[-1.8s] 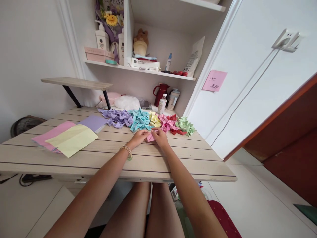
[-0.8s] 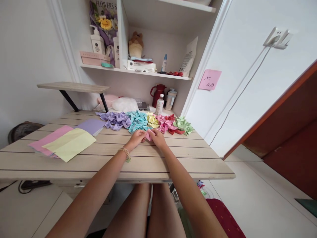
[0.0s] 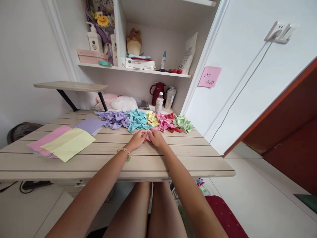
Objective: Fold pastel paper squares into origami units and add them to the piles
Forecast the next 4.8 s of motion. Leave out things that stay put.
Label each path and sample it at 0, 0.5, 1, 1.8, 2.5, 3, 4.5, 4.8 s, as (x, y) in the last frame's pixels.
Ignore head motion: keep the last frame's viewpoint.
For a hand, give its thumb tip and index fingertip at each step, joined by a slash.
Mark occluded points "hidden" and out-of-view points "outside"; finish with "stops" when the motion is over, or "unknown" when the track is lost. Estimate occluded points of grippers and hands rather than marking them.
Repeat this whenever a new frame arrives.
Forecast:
right hand: (148, 131)/(149, 137) (148, 133)/(148, 137) (148, 134)/(149, 138) (147, 134)/(148, 138) (147, 135)/(148, 138) (147, 135)/(148, 138) (149, 130)/(149, 135) (150, 129)/(151, 131)

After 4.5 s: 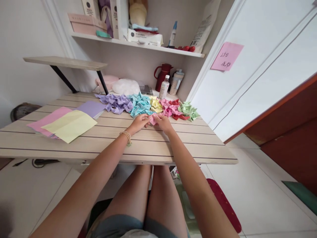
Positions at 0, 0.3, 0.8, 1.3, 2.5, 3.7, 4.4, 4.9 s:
right hand: (153, 115)/(152, 120) (154, 114)/(154, 116) (152, 115)/(154, 119) (153, 114)/(155, 120) (150, 117)/(152, 115) (153, 114)/(154, 111) (153, 118)/(153, 111) (154, 118)/(150, 112)

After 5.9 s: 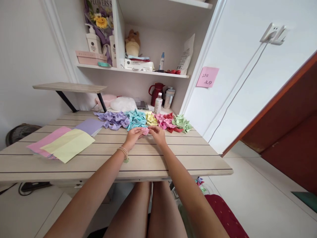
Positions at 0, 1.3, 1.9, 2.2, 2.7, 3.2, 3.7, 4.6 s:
right hand: (149, 130)/(148, 128) (145, 133)/(146, 134) (145, 134)/(146, 134) (144, 134)/(146, 133) (143, 134)/(143, 135) (145, 131)/(145, 130) (148, 130)/(148, 132) (85, 149)/(80, 134)

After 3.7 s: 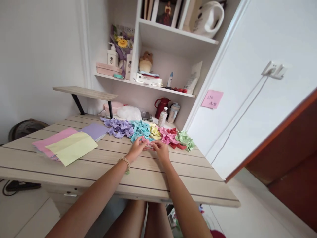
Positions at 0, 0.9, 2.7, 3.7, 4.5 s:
pale yellow paper square: (72, 147) (72, 147) (151, 141) (145, 138) (149, 136)
left hand: (148, 140)/(146, 138) (144, 142)/(144, 140) (148, 140)/(146, 141) (152, 146)/(150, 139) (150, 144)/(148, 141)
right hand: (152, 142)/(152, 144) (89, 153)/(88, 136) (159, 138)/(158, 136) (152, 147)/(149, 139) (155, 140)/(155, 142)

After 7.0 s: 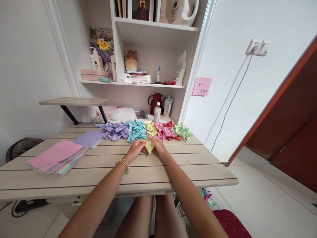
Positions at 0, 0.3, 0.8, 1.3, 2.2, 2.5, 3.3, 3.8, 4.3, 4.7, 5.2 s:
pale yellow paper square: (150, 145) (150, 150) (150, 150) (150, 150) (152, 149) (152, 145) (147, 139) (142, 136) (146, 141) (147, 143) (147, 144)
left hand: (148, 142)/(145, 146) (150, 148)/(147, 149) (150, 148)/(147, 149) (150, 148)/(147, 150) (151, 151)/(149, 151) (151, 149)/(148, 149) (143, 139)/(141, 139) (140, 139)/(135, 136) (142, 143)/(142, 143) (143, 145)/(144, 145) (146, 147)/(146, 146)
right hand: (149, 138)/(147, 139) (148, 137)/(146, 140) (148, 138)/(148, 143) (148, 138)/(149, 143) (146, 141)/(146, 142) (148, 140)/(148, 139) (145, 142)/(147, 137) (150, 137)/(151, 135) (155, 136)/(155, 138) (155, 137)/(155, 140) (154, 136)/(158, 138)

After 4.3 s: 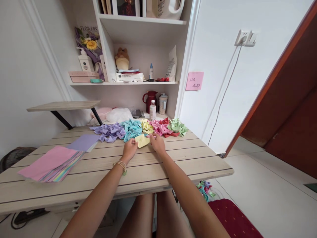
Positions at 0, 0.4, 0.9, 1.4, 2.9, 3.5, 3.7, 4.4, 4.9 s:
left hand: (138, 143)/(138, 143) (139, 145)/(140, 145) (142, 147)/(142, 145) (141, 147)/(141, 142) (143, 149)/(143, 146) (142, 149)/(143, 146) (142, 150)/(143, 147) (143, 149)/(143, 145) (141, 145)/(141, 146)
right hand: (151, 134)/(151, 137) (150, 136)/(151, 139) (149, 135)/(154, 136) (143, 141)/(148, 135) (142, 143)/(146, 132) (142, 144)/(144, 133) (139, 144)/(140, 139) (142, 143)/(145, 134) (144, 139)/(145, 136)

